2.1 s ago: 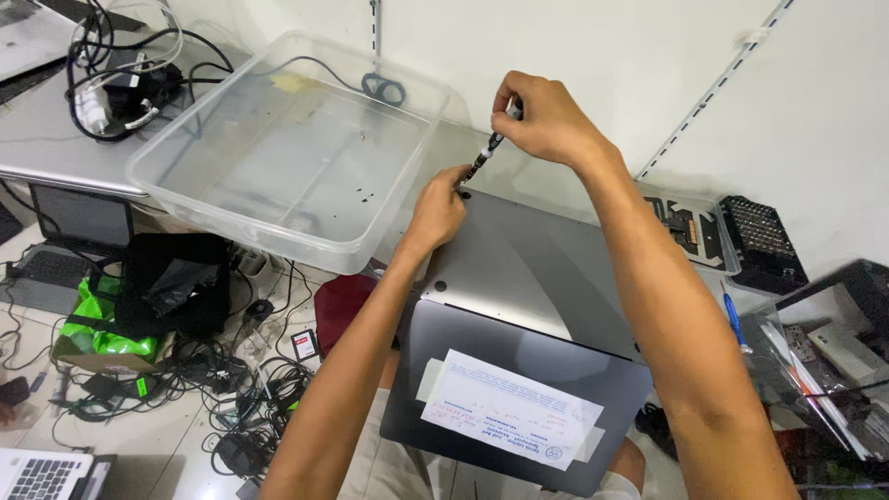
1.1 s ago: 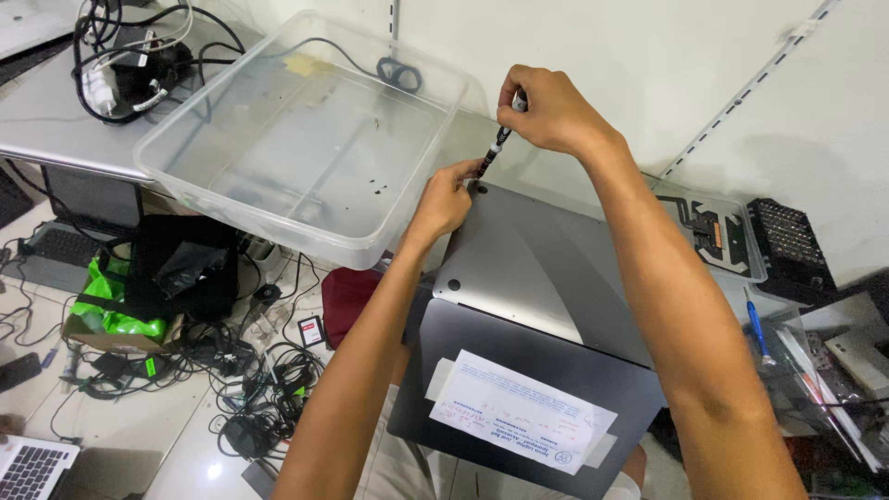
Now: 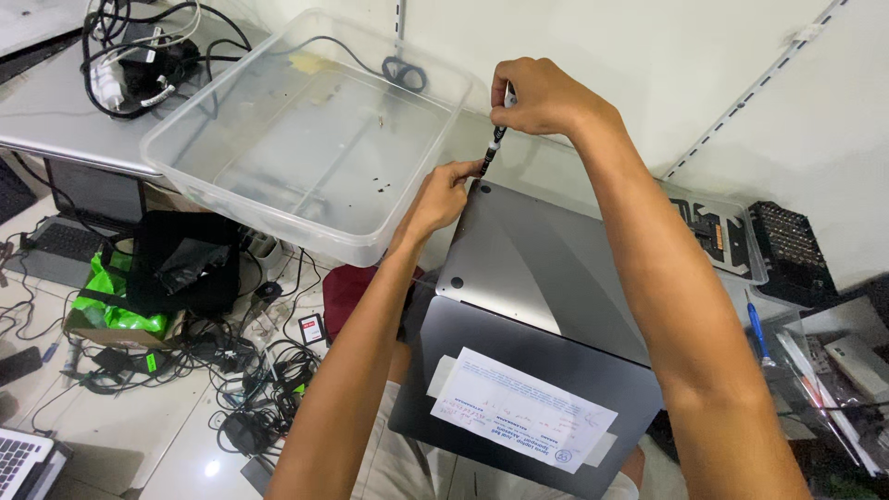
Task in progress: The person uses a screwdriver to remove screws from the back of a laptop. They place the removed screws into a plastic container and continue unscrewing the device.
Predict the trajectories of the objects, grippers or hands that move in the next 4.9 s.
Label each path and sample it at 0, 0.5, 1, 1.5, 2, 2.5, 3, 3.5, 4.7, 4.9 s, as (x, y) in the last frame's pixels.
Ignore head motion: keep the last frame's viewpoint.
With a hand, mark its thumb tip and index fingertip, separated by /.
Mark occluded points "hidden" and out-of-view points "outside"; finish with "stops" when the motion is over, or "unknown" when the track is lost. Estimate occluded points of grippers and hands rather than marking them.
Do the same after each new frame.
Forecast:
left hand: (456, 185)/(491, 162) (458, 187)/(494, 160) (458, 181)/(493, 155) (464, 176)/(492, 162) (462, 179)/(488, 162) (464, 177)/(485, 162) (459, 185)/(485, 167) (466, 185)/(479, 178) stops

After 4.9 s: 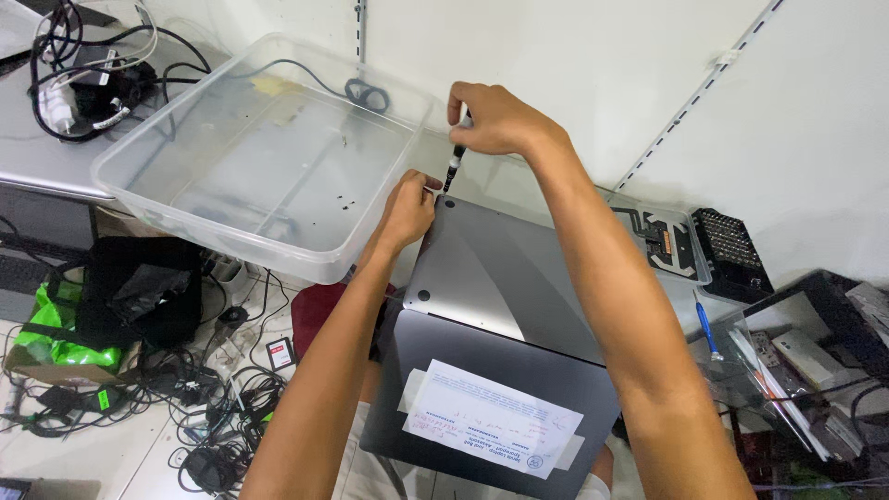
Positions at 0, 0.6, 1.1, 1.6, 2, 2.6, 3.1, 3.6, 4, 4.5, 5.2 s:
black and silver precision screwdriver: (458, 150) (464, 145) (495, 135) (530, 144) (547, 164) (540, 172) (535, 173) (532, 172) stops
left hand: (423, 192)/(439, 189) (436, 187)/(439, 188) (439, 176)/(440, 189) (304, 155)/(292, 145) (421, 141)/(413, 155) (494, 197)/(517, 197) (490, 200)/(513, 199) (489, 201)/(510, 200) (490, 201)/(509, 200) (488, 201)/(505, 203) (471, 211)/(500, 209)
right hand: (465, 135)/(456, 128) (470, 127)/(468, 124) (506, 112)/(507, 113) (545, 121)/(545, 125) (559, 147)/(558, 149) (548, 153)/(550, 156) (541, 156)/(546, 158) (539, 158)/(540, 158) (535, 156)/(544, 162) (517, 161)/(531, 160) (517, 137)/(537, 152)

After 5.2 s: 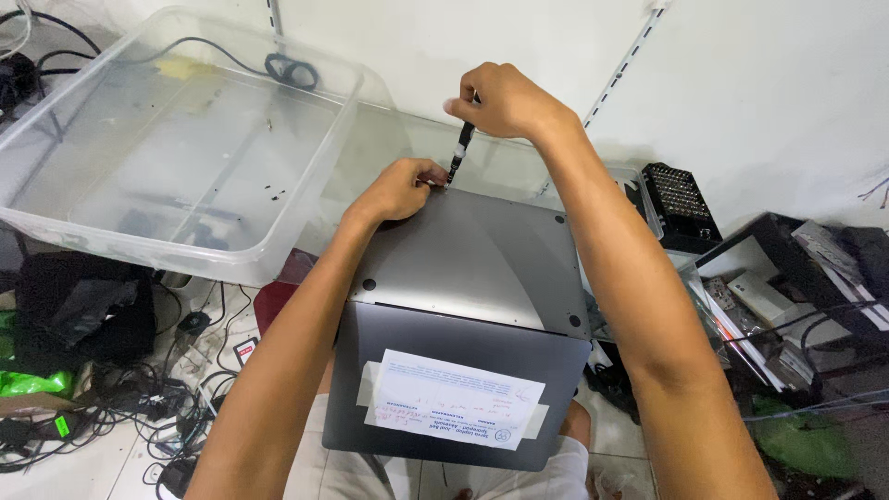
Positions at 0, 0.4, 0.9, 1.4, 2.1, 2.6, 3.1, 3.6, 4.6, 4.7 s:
black and silver precision screwdriver: (463, 139) (465, 141) (466, 139) (468, 139) (467, 139) (482, 123) (483, 107) (479, 126) (563, 155) (561, 157)
left hand: (415, 188)/(446, 183) (419, 184)/(447, 189) (419, 183)/(447, 188) (420, 184)/(445, 188) (419, 183)/(446, 179) (440, 170)/(442, 175) (252, 125)/(230, 129) (202, 166)/(218, 164) (529, 184)/(530, 189) (531, 185)/(529, 189)
right hand: (448, 104)/(473, 118) (474, 133)/(464, 114) (473, 122)/(468, 116) (465, 109)/(476, 121) (476, 121)/(473, 123) (500, 97)/(493, 102) (504, 77)/(502, 84) (494, 100)/(493, 108) (571, 135)/(576, 134) (567, 139)/(572, 135)

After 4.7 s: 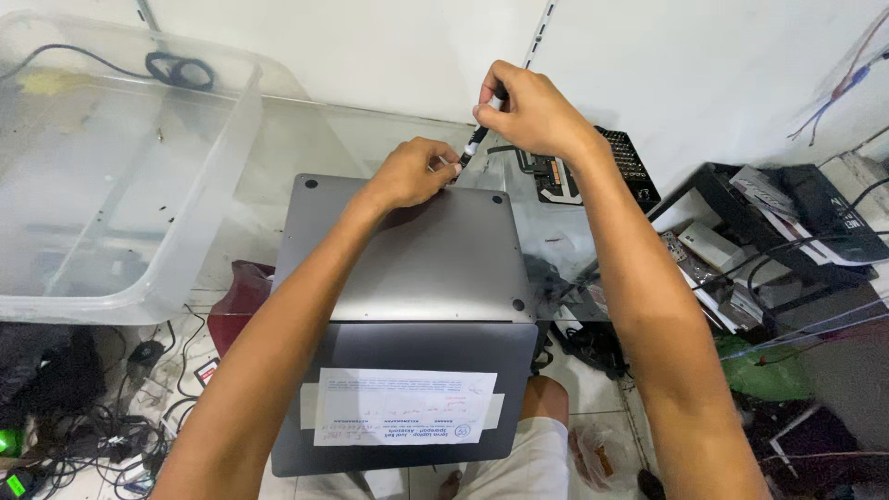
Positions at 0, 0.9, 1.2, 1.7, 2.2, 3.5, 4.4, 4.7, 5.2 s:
black and silver precision screwdriver: (479, 135) (472, 137) (469, 136) (462, 138) (461, 135) (460, 137) (461, 136) (463, 138) (465, 123)
left hand: (457, 167)/(458, 172) (452, 166)/(449, 179) (451, 167)/(448, 180) (430, 174)/(449, 174) (420, 175)/(447, 174) (422, 177)/(445, 188) (419, 179)/(442, 183) (417, 177)/(438, 181) (436, 188)/(436, 177)
right hand: (481, 115)/(487, 109) (476, 115)/(478, 112) (469, 120)/(474, 113) (445, 117)/(470, 115) (445, 101)/(474, 111) (467, 132)/(459, 109) (461, 133)/(462, 111) (457, 131)/(467, 112) (479, 104)/(470, 97)

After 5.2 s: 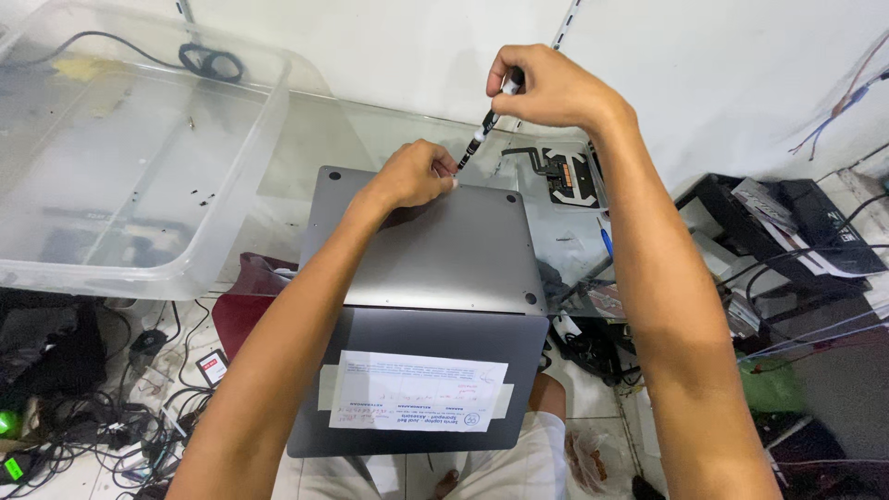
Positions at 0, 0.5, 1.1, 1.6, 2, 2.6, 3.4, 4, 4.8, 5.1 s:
black and silver precision screwdriver: (488, 122) (460, 57) (133, 148) (274, 111) (555, 132) (560, 158) stops
left hand: (452, 185)/(453, 175) (328, 130)/(323, 135) (109, 190)/(133, 185) (213, 127)/(231, 131) (519, 163)/(524, 164) (541, 175)/(540, 176) stops
right hand: (502, 104)/(494, 97) (490, 33)/(483, 29) (145, 127)/(141, 123) (293, 86)/(283, 81) (566, 122)/(569, 108) (577, 139)/(579, 132) (570, 138)/(572, 131) stops

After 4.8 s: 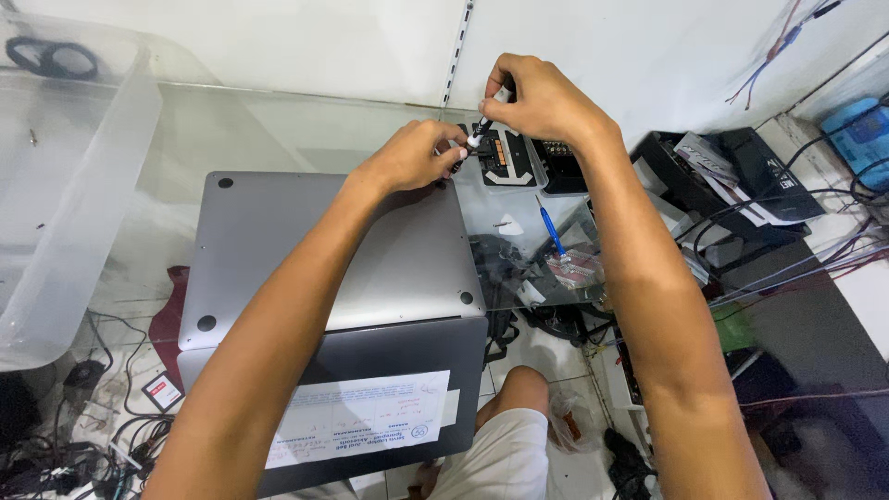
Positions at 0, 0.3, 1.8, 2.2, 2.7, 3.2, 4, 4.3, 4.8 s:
black and silver precision screwdriver: (481, 129) (478, 129) (477, 129) (474, 128) (475, 132) (477, 133) (479, 134) (479, 129) (499, 116)
left hand: (463, 152)/(463, 159) (462, 152)/(462, 159) (426, 168)/(446, 178) (426, 170)/(444, 179) (429, 168)/(445, 177) (432, 169)/(446, 178) (432, 168)/(446, 179) (429, 168)/(442, 178) (435, 169)/(436, 174)
right hand: (489, 106)/(491, 100) (486, 109)/(488, 101) (482, 100)/(479, 101) (481, 116)/(478, 99) (487, 124)/(480, 102) (488, 112)/(483, 107) (488, 105)/(484, 108) (493, 115)/(488, 104) (514, 99)/(510, 92)

